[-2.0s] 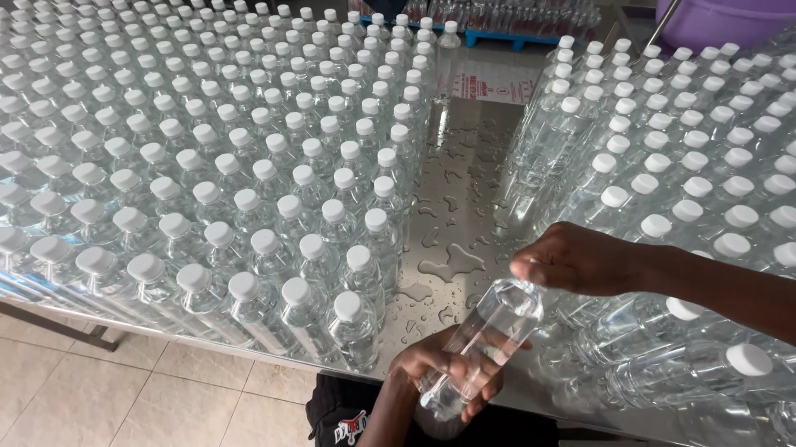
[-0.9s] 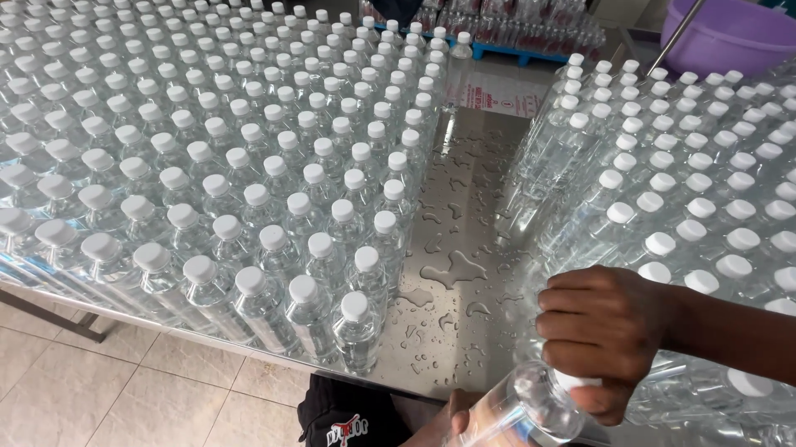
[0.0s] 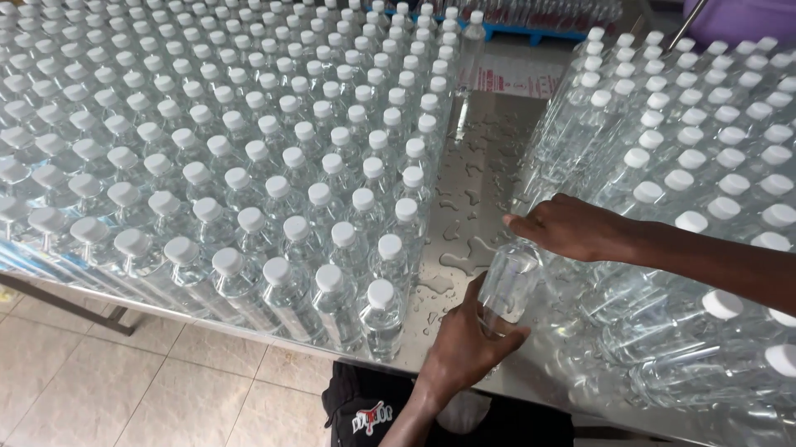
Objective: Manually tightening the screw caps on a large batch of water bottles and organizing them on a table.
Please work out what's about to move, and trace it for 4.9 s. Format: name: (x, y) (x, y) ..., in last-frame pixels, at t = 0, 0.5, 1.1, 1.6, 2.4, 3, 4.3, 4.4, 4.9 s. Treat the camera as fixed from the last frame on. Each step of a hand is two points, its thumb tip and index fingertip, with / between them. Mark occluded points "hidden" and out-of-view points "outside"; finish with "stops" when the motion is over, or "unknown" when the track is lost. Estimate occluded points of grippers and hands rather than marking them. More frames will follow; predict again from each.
clear water bottle with white cap: (510, 281) (492, 162) (467, 66) stops
clear water bottle with white cap: (580, 134) hidden hidden hidden (546, 172) (520, 302) (504, 299) (501, 298) (497, 303)
left hand: (526, 332)/(489, 272) (524, 310)/(457, 244) (501, 285)/(492, 257) (527, 308)/(489, 256) (520, 304)/(473, 246) (521, 292)/(524, 287) (510, 299)/(516, 290) (509, 303)/(514, 285) (504, 305)/(512, 294)
right hand: (506, 219)/(560, 235) (492, 126)/(498, 118) (465, 40)/(478, 32) (475, 43)/(488, 18) (544, 154)/(547, 140) (492, 201)/(492, 215) (500, 226)/(483, 229) (505, 224)/(490, 230) (486, 224)/(529, 227)

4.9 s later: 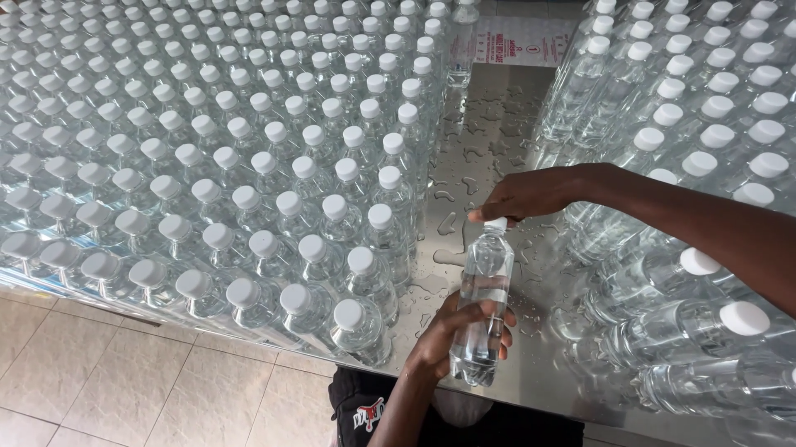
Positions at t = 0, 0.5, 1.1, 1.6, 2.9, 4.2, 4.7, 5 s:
clear water bottle with white cap: (483, 305) (470, 311) (484, 358) (501, 386) (487, 139) (464, 57) stops
clear water bottle with white cap: (577, 84) (577, 84) (577, 84) (577, 84) hidden (580, 76) (535, 123) (513, 240)
left hand: (493, 305)/(504, 291) (472, 318)/(483, 285) (443, 372)/(538, 372) (457, 400)/(489, 363) (517, 310)/(452, 244) (520, 309)/(485, 253) (509, 306)/(467, 245) (501, 304)/(456, 234)
right hand: (473, 218)/(522, 219) (474, 226)/(519, 213) (511, 293)/(507, 273) (531, 344)/(535, 322) (482, 93)/(495, 92) (572, 33)/(592, 21) (527, 97)/(539, 76) (517, 189)/(498, 189)

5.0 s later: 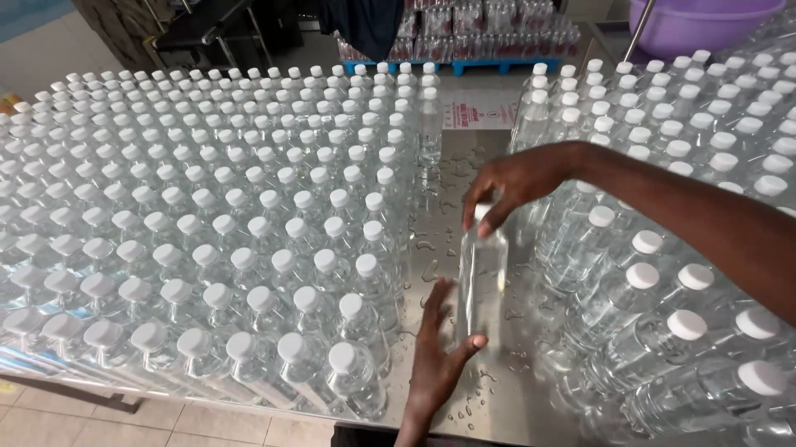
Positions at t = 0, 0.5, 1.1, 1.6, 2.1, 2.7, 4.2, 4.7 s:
clear water bottle with white cap: (484, 276) (490, 333) (486, 329) (461, 325) (474, 348) (480, 372) (457, 268) (440, 142)
left hand: (483, 337)/(438, 279) (494, 327)/(502, 323) (492, 327)/(501, 327) (468, 347)/(484, 327) (488, 376)/(495, 349) (464, 385)/(524, 378) (496, 332)/(418, 281) (495, 331)/(451, 284)
right hand: (485, 233)/(469, 235) (462, 251)/(479, 248) (463, 241)/(486, 248) (468, 255)/(446, 252) (475, 276)/(525, 270) (504, 295)/(550, 291) (448, 232)/(453, 232) (435, 118)/(448, 108)

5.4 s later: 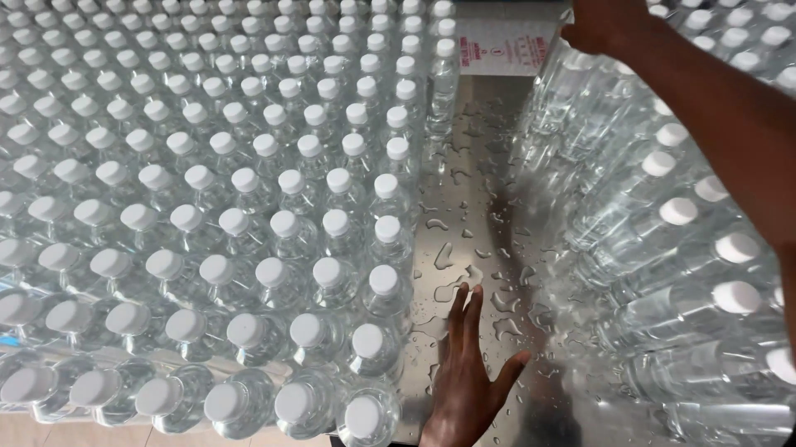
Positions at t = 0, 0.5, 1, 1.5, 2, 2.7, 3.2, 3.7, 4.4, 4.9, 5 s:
clear water bottle with white cap: (560, 77) (541, 114) (539, 352) (535, 363) (525, 357) (504, 369) (510, 382) (523, 400) (523, 439) outside (513, 429)
left hand: (528, 352)/(477, 289) (533, 364)/(483, 294) (548, 410)/(484, 291) (540, 344)/(542, 327) (530, 346)/(533, 326) (502, 391)/(535, 375) (539, 423)/(539, 356) outside/(545, 361) outside/(575, 425) outside/(557, 440) outside/(545, 426)
right hand: (557, 32)/(577, 20) (532, 75)/(545, 58) (540, 268)/(521, 265) (499, 244)/(508, 234) (503, 243)/(511, 242) (530, 284)/(514, 275) (557, 317)/(547, 295) (544, 310)/(601, 315) (596, 405)/(567, 342) outside/(600, 430) (547, 336)/(582, 357)

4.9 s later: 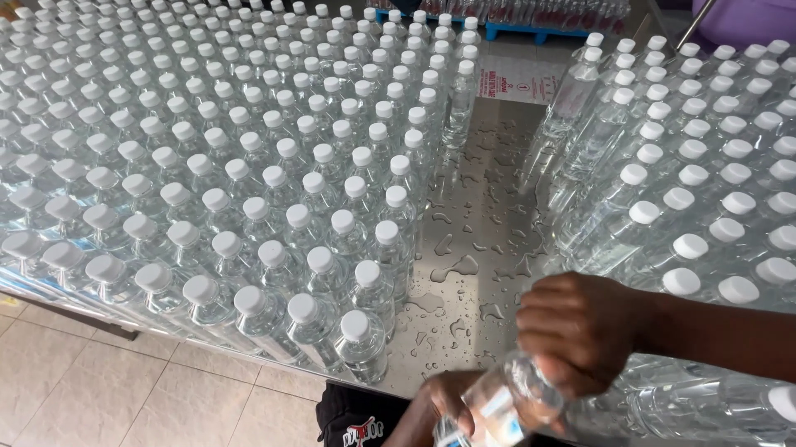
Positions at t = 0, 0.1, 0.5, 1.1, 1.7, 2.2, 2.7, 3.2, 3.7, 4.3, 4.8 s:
clear water bottle with white cap: (501, 405) (481, 371) (496, 316) (457, 184) (447, 102) (468, 112) stops
clear water bottle with white cap: (597, 133) (597, 133) (597, 133) (597, 133) (605, 125) (609, 121) (553, 161) (521, 341) (510, 324) (507, 324) (480, 324)
left hand: (464, 429)/(525, 411) (475, 400)/(511, 376) (507, 349)/(479, 286) (513, 321)/(452, 258) (508, 315)/(466, 259) (518, 322)/(474, 264) (520, 326)/(479, 263) (518, 358)/(550, 322) (520, 313)/(528, 307) (518, 313)/(519, 299) (499, 348)/(501, 315)
right hand: (540, 366)/(549, 361) (517, 288)/(546, 313) (509, 256)/(538, 268) (469, 157)/(476, 155) (454, 89)/(470, 82) (603, 81)/(636, 82) (551, 131)/(558, 118) (504, 262)/(487, 272) (488, 228)/(498, 225) (495, 225)/(502, 235) (506, 268)/(496, 259)

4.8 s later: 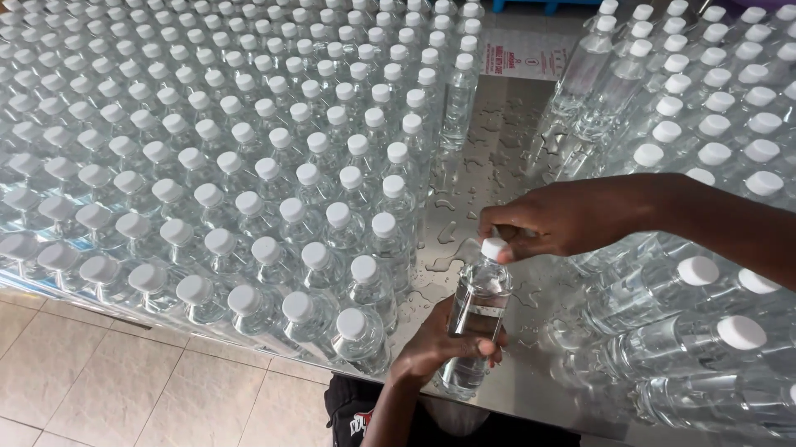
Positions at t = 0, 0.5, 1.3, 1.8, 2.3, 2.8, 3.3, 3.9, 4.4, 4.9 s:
clear water bottle with white cap: (476, 320) (492, 335) (507, 433) (492, 339) (473, 270) (457, 148) (458, 127) stops
clear water bottle with white cap: (623, 176) (623, 176) (623, 176) (623, 176) (623, 176) hidden hidden (601, 200) (557, 350) (528, 339)
left hand: (495, 347)/(499, 310) (516, 367)/(519, 316) outside/(568, 440) (518, 359)/(503, 341) (502, 301)/(437, 245) (511, 319)/(461, 253) (508, 316)/(466, 254) (523, 333)/(487, 266) (545, 391)/(500, 265) (528, 319)/(527, 299)
right hand: (502, 264)/(492, 253) (533, 295)/(524, 261) outside/(557, 383) (531, 266)/(550, 276) (472, 248)/(479, 244) (453, 116)/(471, 116) (481, 111)/(493, 79) (599, 159)/(611, 156) (548, 291)/(513, 289) (491, 231)/(506, 230)

